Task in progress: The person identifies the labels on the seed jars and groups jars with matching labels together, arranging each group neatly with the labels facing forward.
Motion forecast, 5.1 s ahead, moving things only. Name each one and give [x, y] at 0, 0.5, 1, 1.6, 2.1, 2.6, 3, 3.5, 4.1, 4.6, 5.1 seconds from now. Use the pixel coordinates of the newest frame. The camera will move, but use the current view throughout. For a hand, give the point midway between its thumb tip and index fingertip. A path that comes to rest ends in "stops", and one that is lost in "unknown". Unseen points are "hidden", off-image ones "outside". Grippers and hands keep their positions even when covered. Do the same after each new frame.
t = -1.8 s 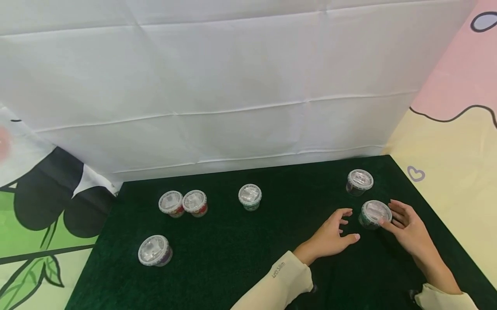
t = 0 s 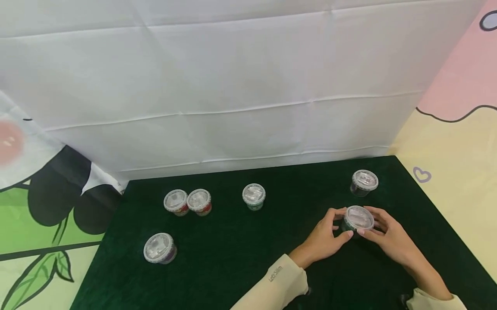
green-label seed jar: [358, 220] [336, 220] [321, 222] [300, 226] [290, 222] [290, 224] [285, 221] stops
left hand: [341, 220] [321, 216] [309, 218] [288, 219] [279, 216] [276, 215] [273, 213] stops
right hand: [353, 217] [332, 216] [317, 216] [296, 218] [289, 215] [289, 214] stops

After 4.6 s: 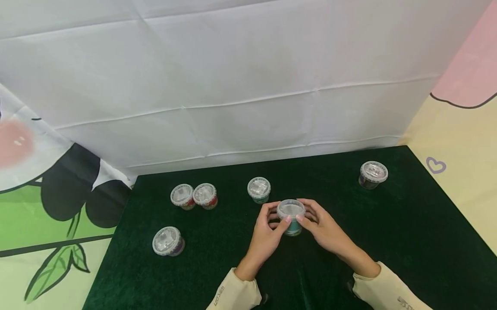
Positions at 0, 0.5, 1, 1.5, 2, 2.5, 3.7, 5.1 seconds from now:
green-label seed jar: [290, 215] [291, 217] [290, 215] [290, 217] [290, 207] [289, 196] [284, 186] [282, 188]
left hand: [278, 208] [277, 207] [276, 207] [276, 206] [277, 200] [278, 194] [272, 186] [334, 194]
right hand: [290, 207] [290, 207] [289, 206] [289, 205] [288, 200] [286, 192] [279, 183] [362, 188]

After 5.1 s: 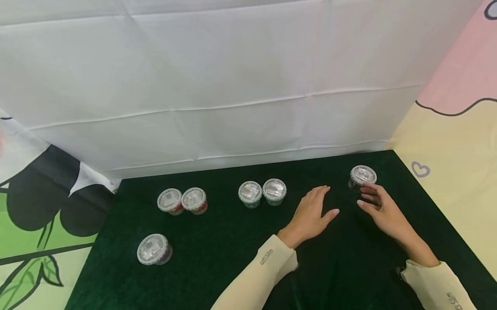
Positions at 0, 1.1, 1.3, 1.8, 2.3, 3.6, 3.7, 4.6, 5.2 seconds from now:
purple-label seed jar: [362, 177] [362, 178] [362, 178] [361, 178] [354, 182] [311, 207] [308, 210] [289, 218] [281, 224]
left hand: [325, 198] [339, 182] [342, 181] [347, 180] [337, 184] [300, 201] [296, 202] [276, 211] [268, 215]
right hand: [353, 191] [363, 176] [361, 175] [359, 177] [351, 180] [310, 200] [306, 202] [288, 210] [281, 214]

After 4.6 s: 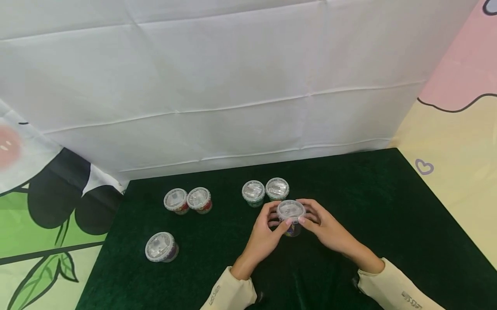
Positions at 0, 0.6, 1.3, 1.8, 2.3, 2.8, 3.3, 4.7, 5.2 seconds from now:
purple-label seed jar: [290, 216] [283, 222] [279, 222] [280, 224] [277, 225] [276, 225] [276, 228] [274, 228] [271, 228]
left hand: [279, 209] [271, 213] [268, 216] [265, 215] [264, 215] [264, 218] [261, 216] [259, 216] [257, 217]
right hand: [291, 208] [283, 212] [278, 214] [279, 214] [278, 215] [273, 215] stops

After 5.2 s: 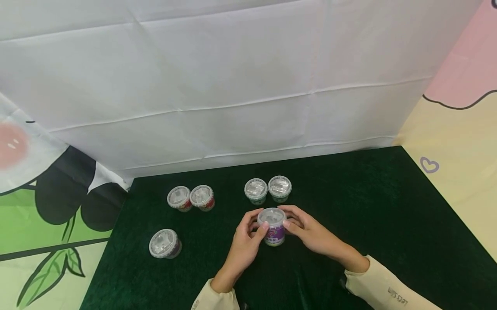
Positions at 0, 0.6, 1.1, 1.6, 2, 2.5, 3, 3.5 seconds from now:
purple-label seed jar: [273, 226] [262, 227] [244, 229] [227, 231] [215, 234] [201, 236] [196, 238] [193, 238]
left hand: [259, 215] [249, 219] [231, 222] [216, 226] [204, 228] [192, 231] [186, 235] [185, 238]
right hand: [274, 214] [259, 219] [241, 221] [224, 224] [213, 226] [199, 229] [193, 232] [191, 234]

